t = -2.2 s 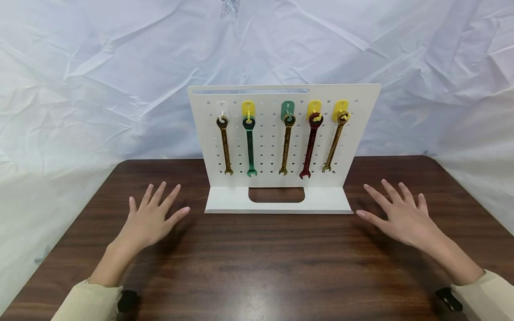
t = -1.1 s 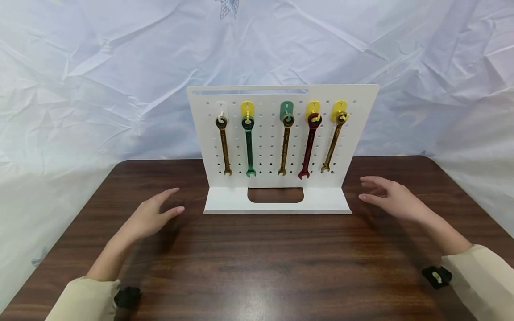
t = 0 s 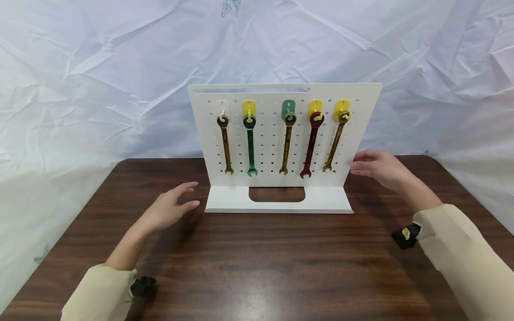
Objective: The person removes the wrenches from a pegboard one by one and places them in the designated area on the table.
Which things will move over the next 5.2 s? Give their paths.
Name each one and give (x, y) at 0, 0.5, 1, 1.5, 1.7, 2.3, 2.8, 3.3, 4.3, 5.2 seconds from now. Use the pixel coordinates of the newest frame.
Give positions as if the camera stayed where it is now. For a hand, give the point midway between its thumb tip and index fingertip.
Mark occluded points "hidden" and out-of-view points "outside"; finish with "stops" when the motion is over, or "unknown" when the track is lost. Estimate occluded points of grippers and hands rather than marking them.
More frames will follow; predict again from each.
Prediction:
left hand: (197, 193) (200, 191) (204, 181) (208, 169) (210, 166) (219, 147) (224, 141) (224, 143) stops

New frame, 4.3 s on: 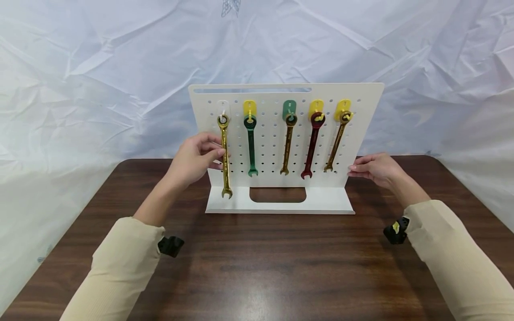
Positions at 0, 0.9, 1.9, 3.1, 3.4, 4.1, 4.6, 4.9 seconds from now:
gold combination wrench: (225, 155) (224, 154) (252, 193) (306, 223) (311, 227) (319, 243) (319, 250) (319, 252)
left hand: (224, 148) (223, 146) (251, 185) (307, 214) (314, 218) (320, 233) (319, 239) (318, 241)

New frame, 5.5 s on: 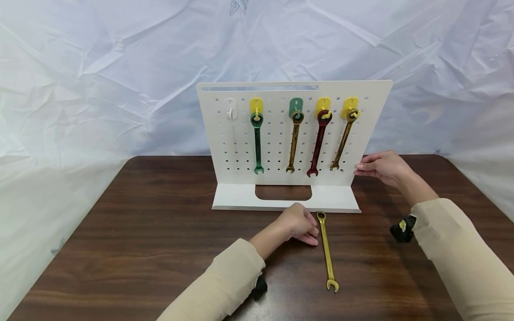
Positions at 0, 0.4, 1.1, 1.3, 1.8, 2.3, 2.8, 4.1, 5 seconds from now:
left hand: (320, 233) (319, 226) (302, 202) (294, 195) (276, 179) (260, 165) (252, 156) (261, 148) (262, 153)

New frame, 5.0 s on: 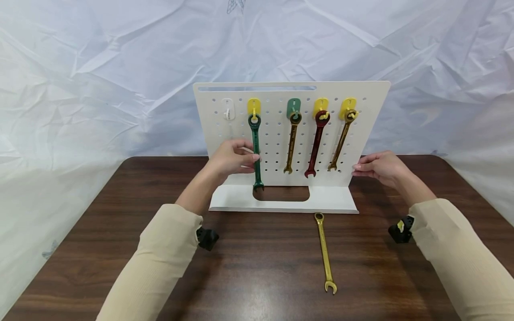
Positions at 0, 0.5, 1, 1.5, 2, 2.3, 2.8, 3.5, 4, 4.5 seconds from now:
green combination wrench: (256, 152) (258, 156) (257, 158) (257, 156) (259, 156) (265, 166) (278, 195) (290, 223) (295, 240) (297, 250)
left hand: (259, 154) (260, 156) (257, 155) (257, 152) (259, 151) (265, 161) (278, 190) (292, 217) (296, 236) (297, 244)

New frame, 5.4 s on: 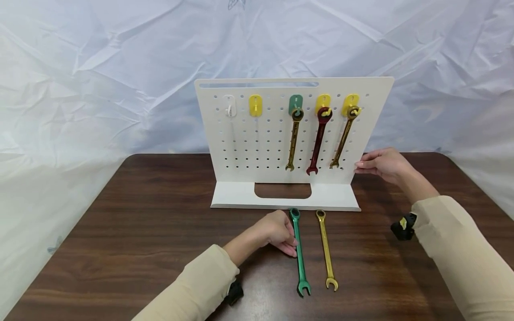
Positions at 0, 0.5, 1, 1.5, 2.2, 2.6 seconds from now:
left hand: (298, 245) (298, 236) (292, 214) (284, 196) (285, 170) (291, 155)

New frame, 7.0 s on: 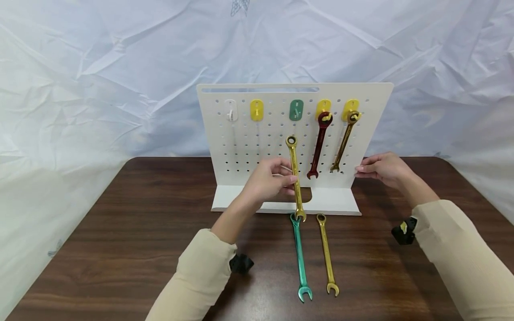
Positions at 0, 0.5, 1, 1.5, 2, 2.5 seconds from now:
gold combination wrench: (296, 178) (290, 194) (288, 205) (285, 213) (284, 221) (280, 226)
left hand: (300, 176) (293, 193) (291, 203) (287, 206) (285, 213) (281, 220)

